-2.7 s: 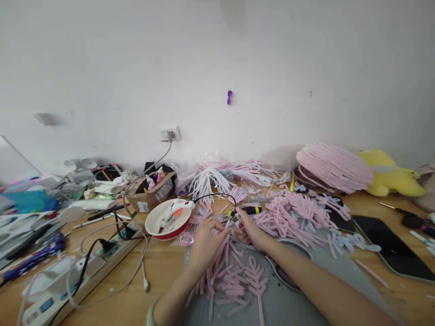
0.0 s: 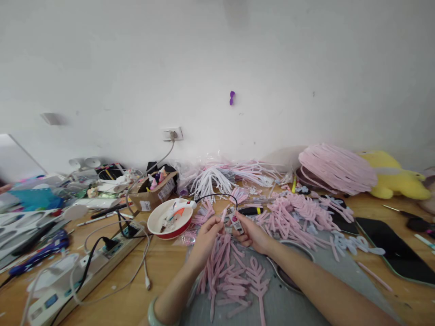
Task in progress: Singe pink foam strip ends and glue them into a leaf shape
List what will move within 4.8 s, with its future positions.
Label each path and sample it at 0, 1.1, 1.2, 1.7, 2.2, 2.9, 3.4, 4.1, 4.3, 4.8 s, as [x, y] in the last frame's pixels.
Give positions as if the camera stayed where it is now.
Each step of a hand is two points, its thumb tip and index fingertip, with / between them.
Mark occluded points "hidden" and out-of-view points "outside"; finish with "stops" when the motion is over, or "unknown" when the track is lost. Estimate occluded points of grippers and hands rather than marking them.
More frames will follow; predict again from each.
right hand: [235, 212]/[230, 225] [235, 212]/[239, 233] stops

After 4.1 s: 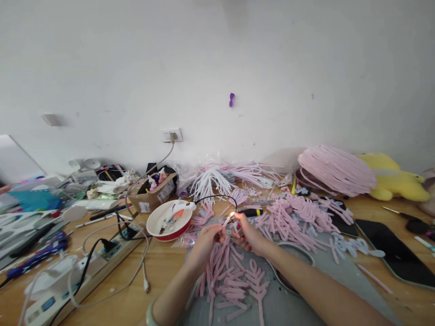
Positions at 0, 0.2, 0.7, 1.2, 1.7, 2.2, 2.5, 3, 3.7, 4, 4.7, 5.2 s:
white and red lighter: [238, 227] [238, 227] [238, 226] [238, 226] [238, 227] [237, 227] [237, 227] [236, 219] [240, 222] [244, 221] [242, 224] [242, 225]
left hand: [223, 227]/[224, 238] [223, 227]/[222, 237] [223, 226]/[223, 234] [222, 222]/[222, 231] [222, 225]/[223, 234] [223, 225]/[224, 233] [223, 225]/[224, 234] [223, 223]/[225, 232] [228, 227]/[228, 234] [227, 230]/[226, 218] [222, 227]/[224, 231] [225, 224]/[224, 229]
right hand: [235, 214]/[237, 236] [235, 213]/[237, 236] [237, 210]/[238, 235] [236, 210]/[238, 235] [234, 214]/[238, 236] [234, 214]/[238, 236] [235, 212]/[237, 236] [230, 220]/[232, 231] [230, 224]/[232, 228] [229, 224]/[232, 226] [238, 209]/[232, 224] [242, 207]/[241, 234]

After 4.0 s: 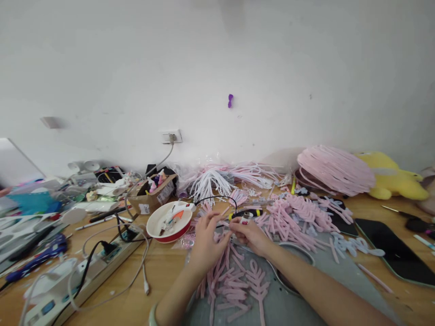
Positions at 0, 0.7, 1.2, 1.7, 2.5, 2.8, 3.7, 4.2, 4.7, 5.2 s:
white and red lighter: [243, 222] [242, 224] [242, 226] [240, 227] stops
left hand: [227, 231]/[226, 218] [221, 228]/[224, 232] [225, 225]/[224, 230] [225, 226]/[222, 232] [224, 227]/[224, 230] [225, 227]/[223, 231] [225, 226]/[224, 232] [221, 229]/[224, 232] [219, 228]/[222, 230] [223, 226]/[226, 229]
right hand: [229, 225]/[232, 227] [238, 209]/[232, 225] [242, 208]/[241, 235] [237, 213]/[241, 236] [238, 215]/[241, 237] [237, 213]/[241, 235] [236, 216]/[240, 237] [236, 216]/[240, 235] [236, 217]/[238, 234] [238, 216]/[242, 237]

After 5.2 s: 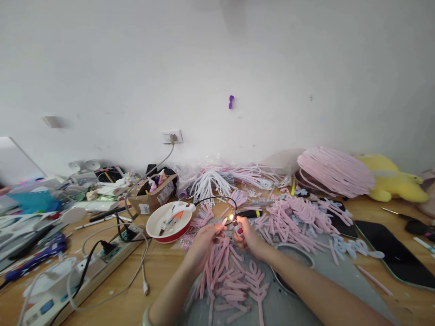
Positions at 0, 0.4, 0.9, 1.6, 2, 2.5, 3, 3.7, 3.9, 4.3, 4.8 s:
white and red lighter: [239, 229] [238, 230] [238, 230] [241, 225] [241, 225] [239, 227] [237, 229] [243, 224] [245, 220] [252, 207] [256, 219]
short pink fuzzy strip: [225, 223] [226, 224] [227, 226] [222, 222] [222, 220] [225, 221] [226, 223] [223, 222] [223, 223] [232, 240] [236, 273]
left hand: [223, 226]/[226, 229] [225, 229]/[228, 232] [227, 232]/[230, 234] [216, 226]/[219, 227] [217, 225]/[219, 227] [218, 229]/[221, 226] [219, 231]/[224, 228] [218, 224]/[219, 229] [220, 224]/[218, 232] [232, 239]/[227, 246] [241, 284]/[239, 283]
right hand: [237, 217]/[241, 238] [236, 218]/[237, 237] [236, 219]/[233, 237] [241, 211]/[242, 234] [240, 211]/[242, 234] [234, 219]/[240, 237] [234, 218]/[240, 238] [245, 207]/[243, 232] [237, 211]/[244, 223] [246, 213]/[251, 219] [262, 231]/[259, 228]

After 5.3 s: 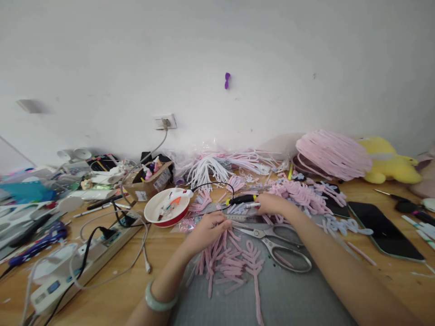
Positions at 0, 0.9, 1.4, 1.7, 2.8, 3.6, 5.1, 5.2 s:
white and red lighter: [254, 205] [253, 198] [250, 196] [241, 203] [239, 209] stops
short pink fuzzy strip: [232, 233] [232, 233] [233, 230] [234, 212] [227, 208] stops
left hand: [231, 221]/[232, 233] [232, 222]/[232, 235] [231, 222]/[233, 230] [231, 219]/[233, 218] [227, 215]/[226, 221] stops
right hand: [259, 214]/[257, 212] [258, 209]/[257, 207] [251, 204]/[253, 208] [235, 212]/[237, 214] [238, 199]/[241, 216] stops

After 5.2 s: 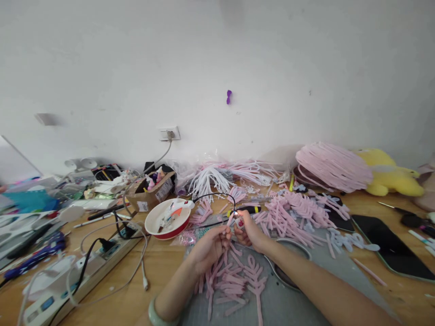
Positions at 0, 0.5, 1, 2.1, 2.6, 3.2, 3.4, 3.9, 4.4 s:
left hand: [229, 228]/[228, 233] [227, 228]/[227, 233] [224, 223]/[222, 231] [226, 228]/[225, 237] [226, 228]/[226, 236] [225, 223]/[226, 232] [227, 223]/[228, 233] [225, 227]/[222, 220] [221, 227]/[225, 229]
right hand: [238, 212]/[240, 230] [237, 213]/[240, 231] [239, 208]/[241, 231] [238, 213]/[241, 231] [237, 213]/[240, 232] [233, 214]/[238, 226] [229, 222]/[229, 226] [228, 221]/[230, 224] [234, 211]/[233, 221]

